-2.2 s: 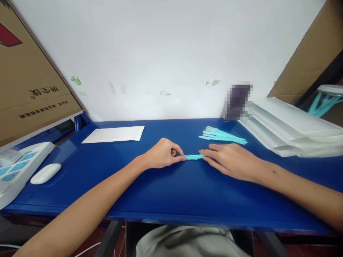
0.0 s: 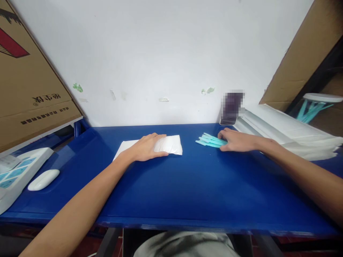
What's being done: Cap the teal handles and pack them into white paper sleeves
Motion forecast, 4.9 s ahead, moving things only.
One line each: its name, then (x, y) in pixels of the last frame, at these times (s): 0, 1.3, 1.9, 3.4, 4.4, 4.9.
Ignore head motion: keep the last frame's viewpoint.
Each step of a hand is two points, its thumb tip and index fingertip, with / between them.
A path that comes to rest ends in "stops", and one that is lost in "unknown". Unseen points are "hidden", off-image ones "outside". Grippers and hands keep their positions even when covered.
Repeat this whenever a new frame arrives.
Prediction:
white paper sleeve: (150, 148) (163, 155) (172, 139) (175, 130) (225, 152) (255, 135)
bunch of teal handles: (215, 142) (204, 148) (183, 128) hidden hidden hidden
left hand: (169, 154)/(166, 135) (177, 167)/(174, 146) (178, 152)/(172, 133) (189, 124)/(175, 115) (171, 133)/(171, 139) (172, 138)/(172, 145)
right hand: (220, 147)/(220, 143) (206, 149)/(213, 150) (189, 123)/(194, 125) (181, 97)/(175, 89) (219, 143)/(222, 142) unknown

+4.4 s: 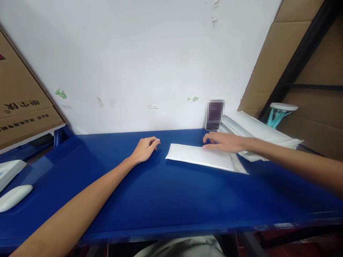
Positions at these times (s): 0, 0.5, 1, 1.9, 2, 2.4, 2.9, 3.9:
white paper sleeve: (206, 157) (230, 141) (251, 128) (249, 128) (249, 128) (250, 134) (171, 178) (164, 151)
left hand: (160, 140)/(160, 146) (161, 144)/(161, 151) (161, 146)/(161, 151) (160, 146)/(160, 151) (160, 147)/(160, 152) (160, 145)/(159, 150) (148, 132)/(150, 133) (159, 162)/(158, 140)

